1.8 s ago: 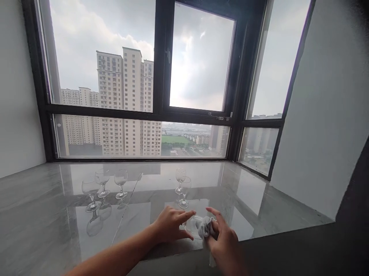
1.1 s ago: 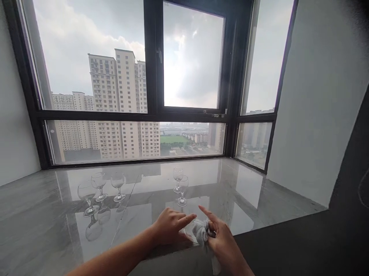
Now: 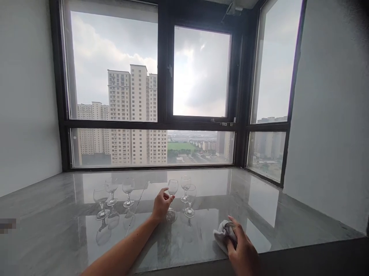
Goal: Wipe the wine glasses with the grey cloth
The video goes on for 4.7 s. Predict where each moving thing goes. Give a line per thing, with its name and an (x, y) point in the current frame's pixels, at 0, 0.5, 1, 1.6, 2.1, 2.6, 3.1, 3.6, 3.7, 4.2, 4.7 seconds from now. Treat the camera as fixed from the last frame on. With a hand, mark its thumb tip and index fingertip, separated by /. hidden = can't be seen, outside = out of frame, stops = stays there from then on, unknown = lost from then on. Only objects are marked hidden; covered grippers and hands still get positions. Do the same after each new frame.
grey cloth: (225, 234) (224, 234) (224, 235) (223, 234) (224, 234) (224, 235) (228, 230) (206, 239) (209, 239) (229, 241) (217, 227)
clear wine glass: (128, 192) (128, 192) (128, 192) (128, 192) (128, 192) (138, 182) (204, 232) (199, 217) (198, 216) (201, 225) (201, 228)
left hand: (174, 195)/(169, 189) (170, 196)/(167, 186) (172, 200)/(173, 196) (169, 198)/(171, 195) (136, 189)/(122, 187) (145, 185)/(140, 182) (197, 237)/(199, 225) (193, 225)/(195, 229) (191, 223)/(194, 225) (197, 232)/(195, 228) (198, 235)/(196, 231)

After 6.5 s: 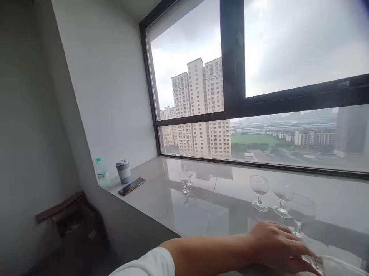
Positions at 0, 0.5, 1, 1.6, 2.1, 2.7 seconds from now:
clear wine glass: (323, 264) (296, 234) (275, 210) (262, 200) stops
clear wine glass: (184, 182) (184, 182) (184, 182) (184, 182) (184, 185) (213, 195)

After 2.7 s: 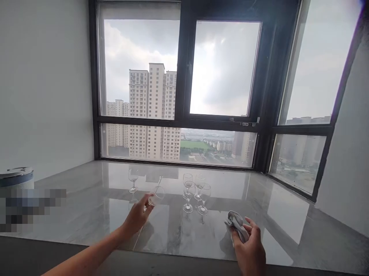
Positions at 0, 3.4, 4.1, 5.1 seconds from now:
grey cloth: (236, 225) (226, 224) (227, 221) (221, 201)
clear wine glass: (155, 198) (189, 206) (190, 212) (195, 215)
left hand: (152, 204)/(154, 196) (188, 219)/(185, 219) (190, 218)/(187, 220) (193, 223)/(189, 226)
right hand: (232, 223)/(245, 219) (224, 222)/(232, 218) (228, 224)/(234, 217) (220, 203)/(230, 195)

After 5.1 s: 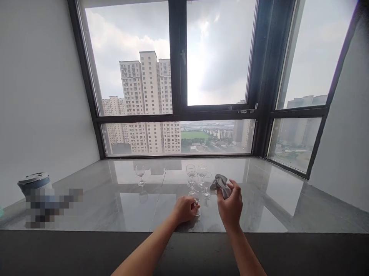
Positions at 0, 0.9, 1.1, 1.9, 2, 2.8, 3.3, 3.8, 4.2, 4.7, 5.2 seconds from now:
grey cloth: (221, 186) (239, 196) (237, 196) (239, 196) (243, 194) (192, 198) (190, 206) (190, 194) (189, 193) (185, 194) (187, 202)
clear wine glass: (199, 199) (213, 196) stops
clear wine glass: (140, 174) (140, 174) (140, 174) (176, 185) (186, 193) (184, 201) (180, 192) (180, 192) (181, 195) (181, 194) (183, 200)
left hand: (198, 206)/(195, 209) (173, 187)/(170, 195) (142, 179)/(138, 176) (175, 190)/(176, 185) (181, 197)/(183, 193) (180, 202)/(180, 203) (178, 194)/(180, 196) (177, 193)/(178, 197) (177, 192)/(177, 199) (174, 196)/(178, 199) (177, 201)/(180, 203)
right hand: (220, 188)/(229, 180) (238, 194)/(247, 190) (237, 193)/(246, 190) (240, 193)/(247, 189) (244, 194)/(255, 192) (194, 197)/(199, 189) (193, 205)/(202, 199) (194, 196)/(195, 184) (193, 198)/(191, 182) (189, 195)/(197, 180) (192, 207)/(187, 189)

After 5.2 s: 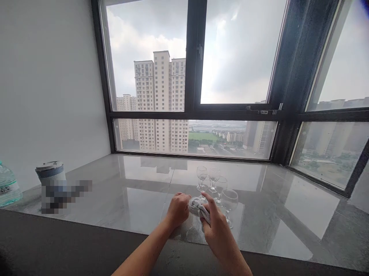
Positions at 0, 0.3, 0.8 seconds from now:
grey cloth: (199, 209) (258, 222) (263, 215)
clear wine glass: (194, 205) (188, 196) (192, 200)
left hand: (186, 205)/(190, 207) (188, 199)/(189, 199) (198, 214)/(195, 213)
right hand: (205, 215)/(200, 194) (256, 224)/(276, 213) (270, 220)/(275, 211)

